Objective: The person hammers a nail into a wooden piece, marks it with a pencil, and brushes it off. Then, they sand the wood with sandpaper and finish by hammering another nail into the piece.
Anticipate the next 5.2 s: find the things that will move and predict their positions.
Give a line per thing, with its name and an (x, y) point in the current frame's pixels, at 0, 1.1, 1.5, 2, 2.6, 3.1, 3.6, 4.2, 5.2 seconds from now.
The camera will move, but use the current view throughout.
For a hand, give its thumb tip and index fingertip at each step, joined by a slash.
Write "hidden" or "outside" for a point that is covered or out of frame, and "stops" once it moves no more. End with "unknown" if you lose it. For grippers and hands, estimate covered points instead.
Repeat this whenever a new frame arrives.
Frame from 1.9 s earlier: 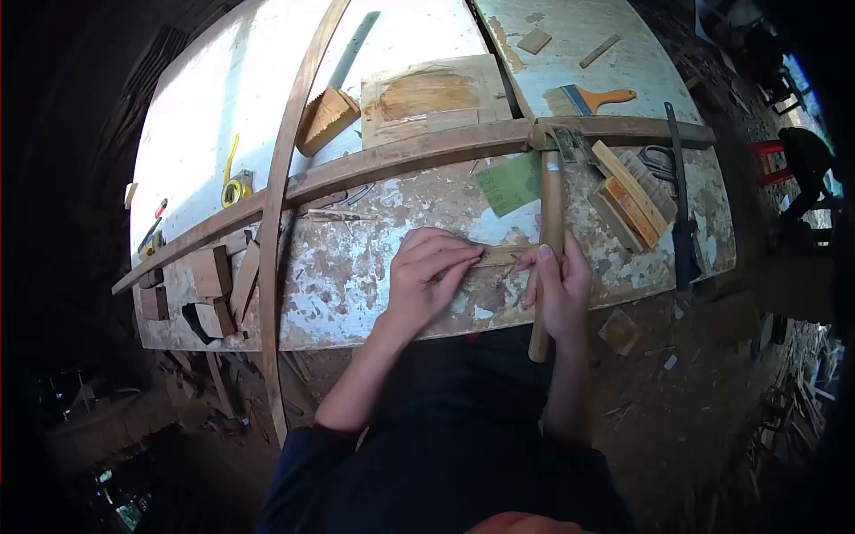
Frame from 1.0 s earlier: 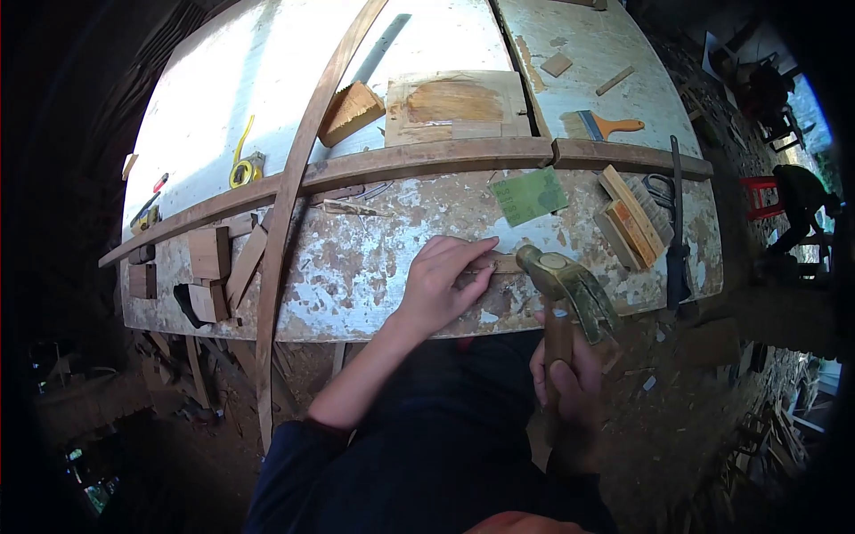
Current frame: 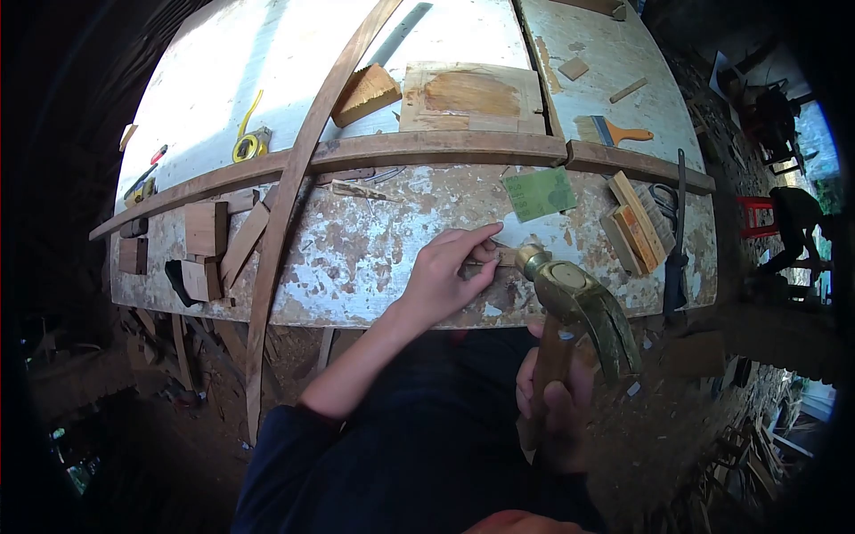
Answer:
claw hammer with wooden handle: (557, 344) (538, 316) (537, 308) (542, 321) (593, 301) (575, 256) (574, 258) (580, 254) (551, 261)
short wooden piece: (505, 256) (500, 257) (500, 257) (502, 256) (511, 256) (518, 262) (513, 264) (524, 265) (492, 249)
left hand: (488, 265)/(500, 224) (490, 263)/(497, 216) (490, 262)/(497, 216) (489, 262)/(496, 214) (496, 264)/(502, 234) (496, 260)/(493, 255) (487, 254)/(490, 244) (493, 269)/(491, 261) (477, 255)/(483, 244)
right hand: (546, 372)/(527, 320) (539, 339)/(518, 305) (544, 332)/(521, 302) (534, 351)/(522, 307) (587, 332)/(575, 274) (573, 250)/(568, 227) (575, 252)/(568, 228) (582, 247)/(575, 226) (540, 271)/(542, 236)

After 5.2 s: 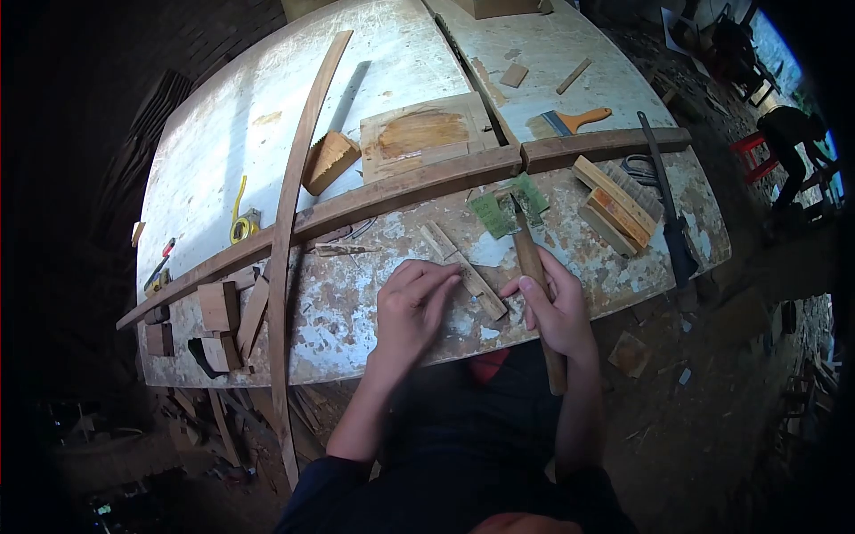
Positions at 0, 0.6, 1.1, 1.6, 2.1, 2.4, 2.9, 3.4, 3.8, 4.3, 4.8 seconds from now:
claw hammer with wooden handle: (530, 267) (531, 267) (530, 266) (530, 265) (531, 264) (531, 264) (538, 266) (535, 333) (531, 329) (534, 344) (517, 325)
left hand: (453, 281)/(454, 268) (455, 284)/(468, 266) (458, 285)/(473, 267) (465, 286)/(475, 272) (465, 286)/(471, 275) (470, 285)/(473, 273) (472, 282)/(471, 253) (473, 282)/(468, 241) stops

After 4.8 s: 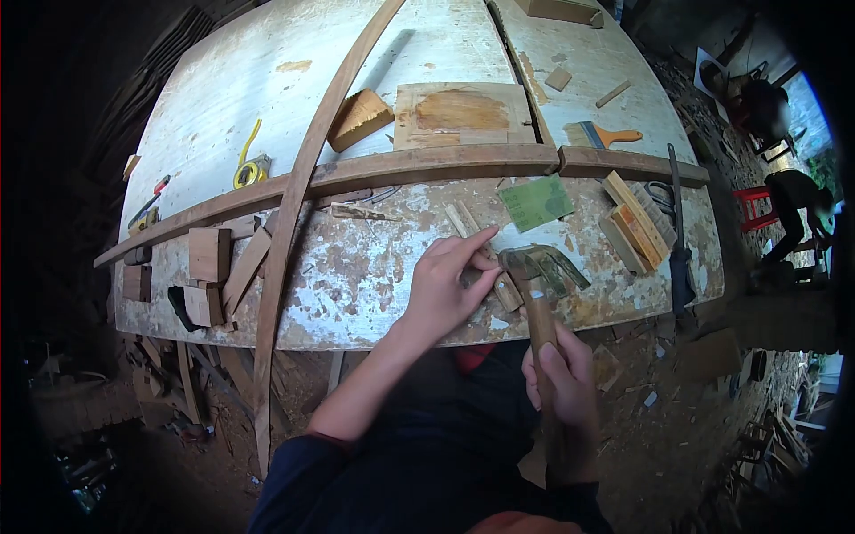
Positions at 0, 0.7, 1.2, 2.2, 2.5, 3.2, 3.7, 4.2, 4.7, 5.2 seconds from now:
claw hammer with wooden handle: (540, 320) (562, 331) (539, 328) (531, 294) (532, 294) (596, 231) (588, 226) stops
short wooden piece: (486, 256) (487, 261) (487, 259) (498, 264) (494, 258) (501, 275) (502, 268) (498, 262) (497, 261) (492, 250)
paintbrush with orange handle: (601, 135) (601, 135) (601, 135) (601, 135) (601, 135) (601, 135) (601, 135) (601, 137) (594, 138) (606, 94)
left hand: (492, 272)/(496, 229) (498, 275)/(490, 232) (495, 282)/(486, 246) (494, 252)/(498, 245) (467, 250)/(472, 232) (482, 285)/(490, 256) (481, 283)/(478, 254) (478, 278)/(469, 254) (475, 274)/(472, 247) (472, 270)/(463, 247)
right hand: (538, 343)/(523, 316) (559, 362)/(536, 320) (541, 358)/(525, 327) (521, 297)/(518, 260) (520, 298)/(520, 262) (572, 227)/(597, 195) (621, 248)/(634, 216) (624, 140)/(619, 123) (615, 142)/(610, 132) (627, 116)/(632, 102)

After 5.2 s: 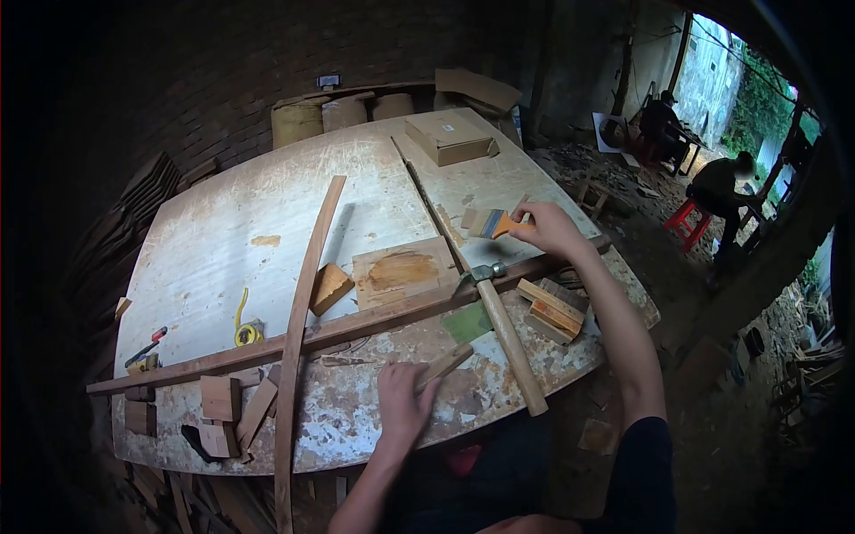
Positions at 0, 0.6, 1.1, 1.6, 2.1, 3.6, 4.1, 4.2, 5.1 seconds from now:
short wooden piece: (445, 364) (425, 373) (431, 375) (422, 381) (416, 385) (447, 356) (438, 369) (437, 371) (439, 364)
paintbrush with orange handle: (498, 224) (448, 347) (438, 342) (433, 357) (428, 369) (435, 383) (466, 341) (475, 351) (456, 368)
left hand: (435, 382)/(424, 368) (433, 384)/(411, 350) (436, 384)/(405, 346) (432, 387)/(400, 346) (432, 387)/(396, 345) (434, 391)/(416, 351) (430, 382)/(420, 365) (430, 381)/(422, 373) (434, 387)/(409, 352)
right hand: (516, 234)/(519, 220) (459, 349)/(452, 332) (430, 347)/(439, 340) (428, 370)/(431, 357) (428, 379)/(431, 371) (429, 395)/(432, 383) (466, 357)/(463, 348) (476, 366)/(474, 356) (469, 387)/(453, 372)

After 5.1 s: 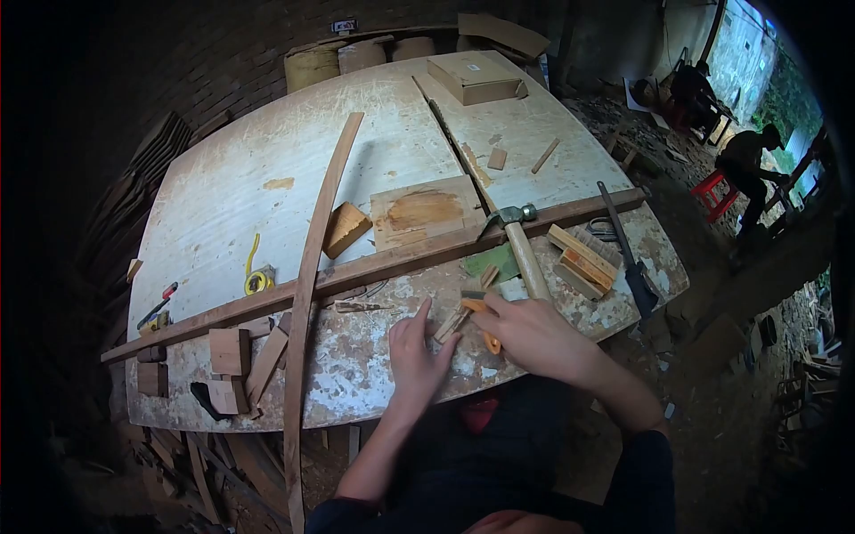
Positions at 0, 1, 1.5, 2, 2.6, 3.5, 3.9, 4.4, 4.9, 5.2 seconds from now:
short wooden piece: (461, 312) (470, 300) (464, 300) (468, 293) (465, 289) (442, 293) stops
paintbrush with orange handle: (481, 318) (481, 317) (470, 314) (461, 346) (468, 331) (462, 297) (452, 317) (455, 309) (459, 303) (454, 317)
left hand: (455, 338)/(429, 298) (454, 334)/(446, 320) (441, 327)/(440, 314) (454, 332)/(437, 315) (453, 332)/(434, 314) (428, 323)/(424, 309) stops
right hand: (493, 340)/(477, 323) (483, 333)/(474, 316) (470, 330)/(467, 316) (468, 368)/(457, 338) (488, 339)/(468, 306) (464, 322)/(457, 309) (458, 320)/(451, 307) (455, 326)/(451, 314) (460, 319)/(455, 308) (460, 333)/(457, 327)

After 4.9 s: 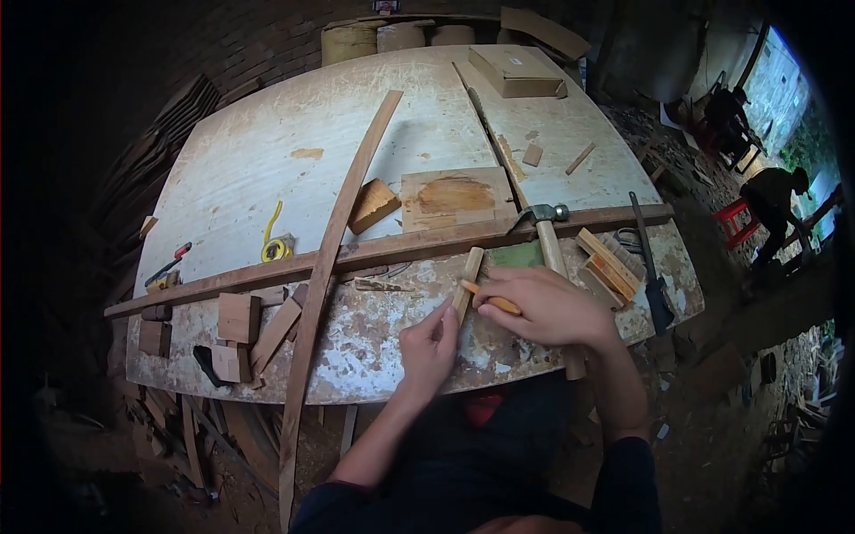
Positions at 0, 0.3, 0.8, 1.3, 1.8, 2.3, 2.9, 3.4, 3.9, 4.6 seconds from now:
claw hammer with wooden handle: (556, 267) (556, 267) (556, 267) (556, 267) (556, 267) (556, 267) (559, 280) (584, 220) (577, 219) (577, 219)
short wooden piece: (466, 284) (464, 284) (410, 307) (350, 317) (353, 328) (354, 333) (356, 332) (362, 325) stops
paintbrush with orange handle: (484, 295) (477, 309) (478, 300) (474, 343) (454, 336) (476, 324) (486, 329) stops
left hand: (450, 310)/(449, 297) (449, 309)/(447, 297) (384, 319)/(385, 310) (322, 344)/(328, 329) (326, 359)/(330, 343) (328, 366)/(330, 349) (330, 365)/(332, 348) (336, 362)/(337, 346) (340, 365)/(339, 347) (344, 366)/(341, 350)
right hand: (486, 311)/(482, 299) (487, 325)/(483, 319) (487, 320)/(471, 290) (477, 374)/(473, 356) (460, 354)/(453, 342) (475, 346)/(476, 343) (552, 315)/(580, 298) (620, 238)/(632, 229) (533, 350)/(538, 327) (537, 365)/(540, 357)

